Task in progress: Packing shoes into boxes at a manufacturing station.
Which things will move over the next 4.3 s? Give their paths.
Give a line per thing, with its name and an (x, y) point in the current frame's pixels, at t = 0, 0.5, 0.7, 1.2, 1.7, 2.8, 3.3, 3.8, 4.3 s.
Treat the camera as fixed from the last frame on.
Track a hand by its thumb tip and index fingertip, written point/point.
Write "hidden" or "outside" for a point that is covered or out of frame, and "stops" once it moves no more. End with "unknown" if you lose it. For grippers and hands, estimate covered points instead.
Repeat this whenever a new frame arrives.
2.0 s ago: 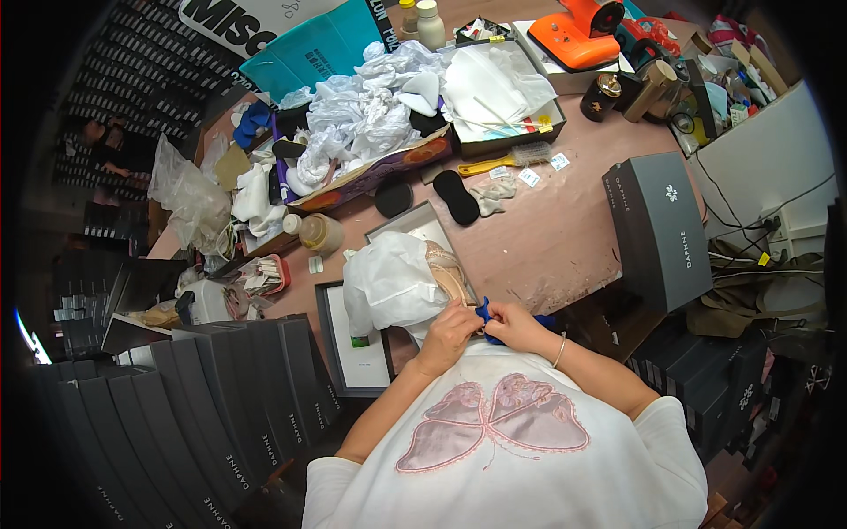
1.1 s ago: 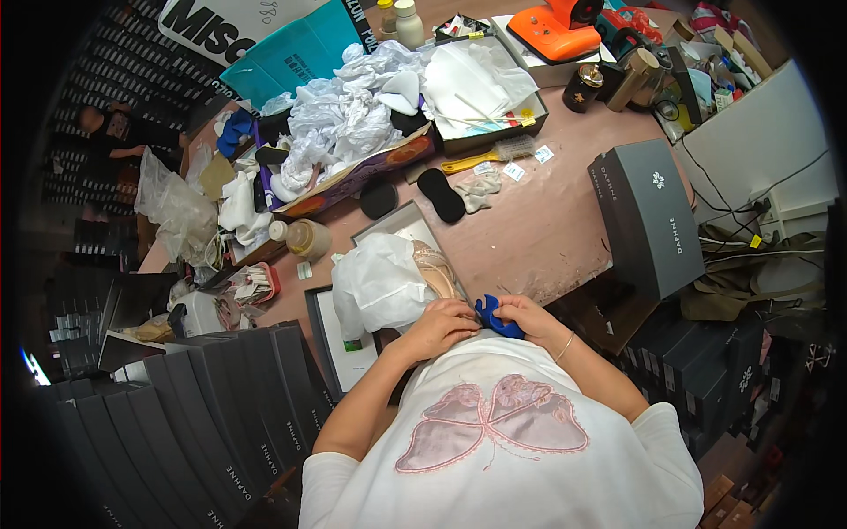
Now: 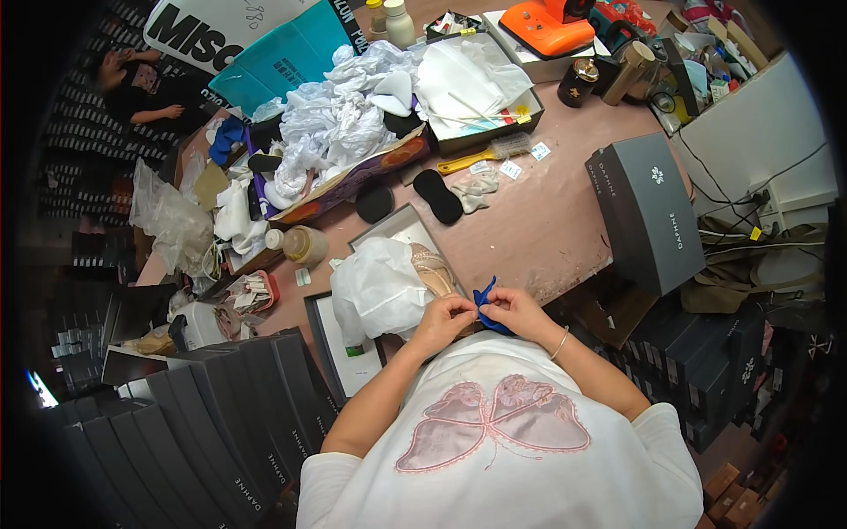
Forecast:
right hand: (482, 309)/(482, 309) (482, 323)/(480, 321) (489, 307)/(486, 306) (480, 315)/(480, 312) (480, 313)/(478, 310) (472, 308)/(472, 312) (479, 293)/(475, 298) (474, 288)/(471, 296) (468, 294)/(468, 299)

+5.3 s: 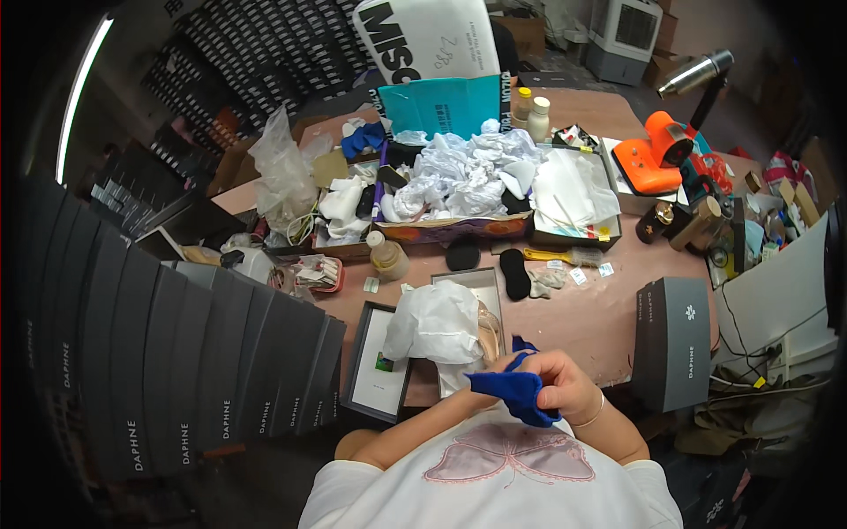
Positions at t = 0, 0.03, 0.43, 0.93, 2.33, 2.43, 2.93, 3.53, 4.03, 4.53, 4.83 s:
blue cleaning cloth: (517, 389) (513, 379) (448, 353) (349, 273) (352, 286) stops
rose-gold heeled sandal: (488, 336) (474, 351) (474, 351) (447, 355) (522, 340) (556, 330) (549, 339) (451, 403) (469, 391) (517, 362) (555, 369)
white shoe dust bag: (435, 323) (435, 323) (435, 323) (435, 323) (383, 324) (379, 316) (396, 323) (400, 335) (424, 327) (523, 343) (551, 351)
left hand: (527, 389)/(538, 353) (528, 384)/(540, 350) (452, 357)/(442, 334) (362, 276)/(336, 269) (383, 342)/(383, 339) (380, 337)/(377, 340) (394, 347)/(389, 343) (432, 356)/(435, 342) (448, 358)/(452, 345) (530, 406)/(543, 397) (550, 418)/(565, 407)
right hand: (536, 384)/(524, 380) (532, 383)/(524, 378) (485, 368)/(482, 354) (485, 392)/(484, 380) (545, 370)/(545, 362) (565, 373)/(568, 364) (534, 375)/(557, 336) (472, 393)/(461, 368) (511, 362)/(481, 364) (529, 345)/(510, 326) (548, 345)/(533, 325)

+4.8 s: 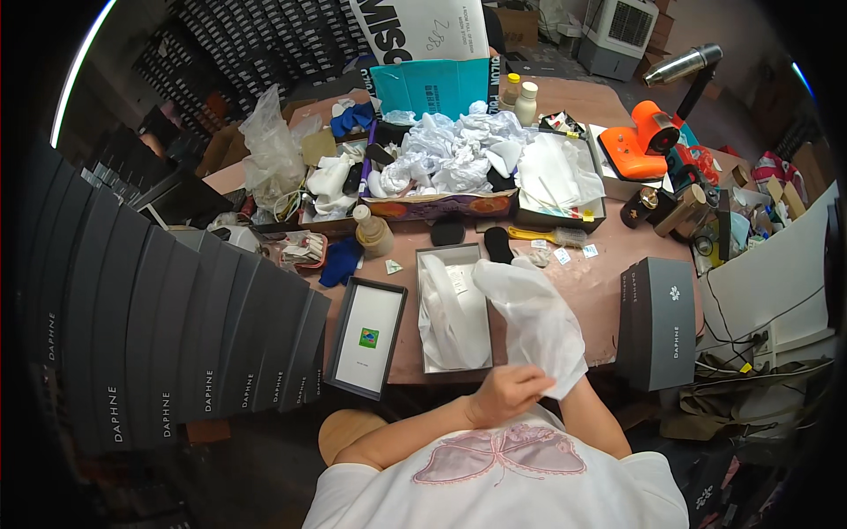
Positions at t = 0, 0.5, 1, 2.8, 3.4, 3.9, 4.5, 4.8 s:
rose-gold heeled sandal: (541, 328) (533, 317) (485, 320) hidden hidden hidden hidden hidden
white shoe dust bag: (536, 321) (534, 315) (484, 311) hidden hidden hidden hidden hidden
gray shoebox base: (454, 309) (454, 309) (454, 309) (448, 312) (470, 318) (673, 327) (686, 315) (686, 315)
gray DAPHNE shoebox lid: (367, 339) (367, 339) (367, 339) (461, 306) (471, 310) (687, 321) (703, 311) (703, 311)
left hand: (536, 390)/(551, 378) (538, 397)/(553, 382) (433, 342)/(442, 321) (436, 341)/(420, 319) (431, 327)/(444, 329) (647, 346)/(625, 334) (573, 341)/(569, 327) (477, 369)/(472, 348)
right hand: (533, 315)/(518, 295) (519, 302)/(506, 281) (455, 323)/(450, 299) (484, 325)/(492, 309) (494, 341)/(511, 310) (707, 348)/(698, 338) (703, 283)/(710, 250) (185, 443)/(121, 460)

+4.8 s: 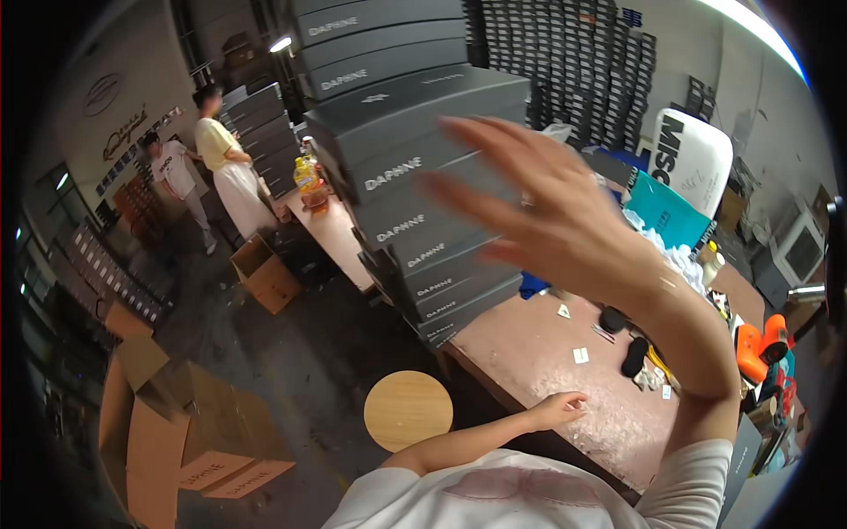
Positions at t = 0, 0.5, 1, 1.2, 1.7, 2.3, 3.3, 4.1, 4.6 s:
gray DAPHNE shoebox lid: (413, 97) (547, 169) (569, 383) (569, 387) (577, 348) (528, 334) stops
gray shoebox base: (423, 149) (514, 212) (567, 395) (566, 395) (598, 356) stops
white shoe dust bag: hidden hidden hidden hidden hidden (581, 376) (574, 380) (571, 372) (562, 361)
left hand: (584, 415)/(589, 401) (497, 327)/(534, 306) (531, 376)/(538, 381) (550, 373)/(552, 381) (558, 323)/(561, 312) (713, 402)/(717, 440) (575, 378)/(577, 382) (574, 354)/(584, 370) (561, 323)/(575, 338)
right hand: (499, 243)/(453, 182) (612, 284)/(600, 257) (568, 450)/(574, 424) (576, 422)/(580, 422) (572, 386)/(568, 388) (551, 411)/(552, 411) (591, 380)/(603, 351) (598, 384)/(599, 374) (613, 391)/(613, 389)

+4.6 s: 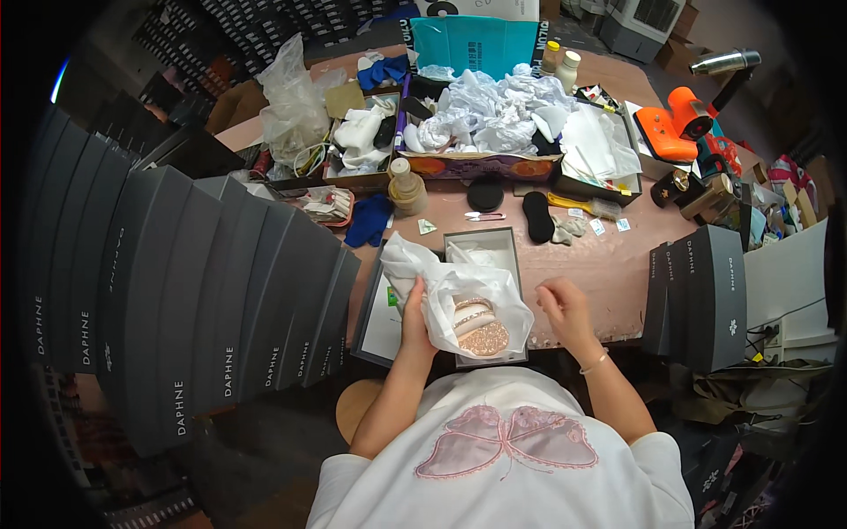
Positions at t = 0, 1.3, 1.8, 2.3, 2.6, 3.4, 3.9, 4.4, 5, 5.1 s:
white shoe dust bag: (457, 296) (432, 257) (353, 226) stops
rose-gold heeled sandal: (476, 325) (502, 330) (492, 296) (483, 303) (491, 304) (512, 324) (505, 323) (502, 319) (436, 326) (431, 328)
left hand: (420, 276)/(449, 270) (358, 184)/(363, 171) (474, 309)/(487, 294) (461, 312)/(498, 310) (459, 314)/(501, 312) (486, 312)/(529, 317) (467, 321)/(510, 312) (488, 314)/(504, 309) (440, 340)/(430, 313) (438, 342)/(427, 314)
right hand: (534, 303)/(533, 297) (524, 366)/(514, 335) (510, 367)/(521, 312) (496, 363)/(505, 336) (493, 372)/(500, 349) (514, 349)/(531, 293) (493, 341)/(497, 330) (520, 321)/(514, 299) (425, 225)/(417, 219) (414, 220)/(405, 214)

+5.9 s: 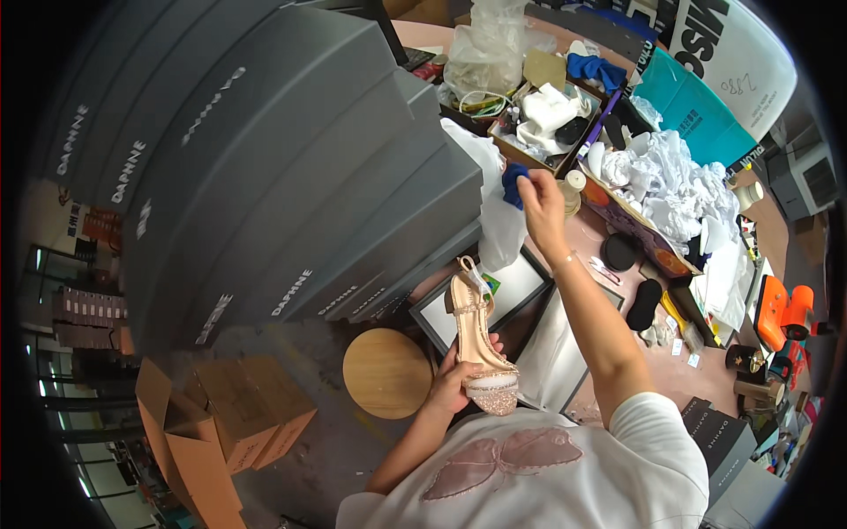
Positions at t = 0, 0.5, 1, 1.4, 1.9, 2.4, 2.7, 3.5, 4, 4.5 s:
blue cleaning cloth: (515, 185) (640, 404) (592, 415) (605, 418) (593, 422) (590, 420) (598, 410) (687, 385) stops
rose-gold heeled sandal: (480, 344) (523, 396) (531, 436) (530, 437) (535, 440) (534, 443) (538, 426) (591, 377) (583, 368) (532, 364)
small off-white rag: (660, 331) (660, 331) (660, 331) (660, 331) (660, 331) (660, 331) (660, 331) (649, 319) (666, 351) (592, 187)
left hand: (478, 365)/(481, 327) (515, 401)/(549, 368) (540, 414)/(562, 414) (540, 420)/(563, 423) (546, 422)/(567, 422) (548, 422)/(568, 425) (541, 408)/(564, 413) (580, 395)/(596, 344) (568, 385)/(588, 335) (518, 375)/(535, 336)
right hand: (524, 180)/(525, 178) (689, 402)/(691, 388) (555, 446)/(552, 431) (558, 450)/(555, 437) (566, 456)/(562, 444) (564, 456)/(561, 446) (589, 439)/(589, 427) (642, 318)/(647, 314) (680, 335)/(678, 330) (593, 194)/(592, 185)

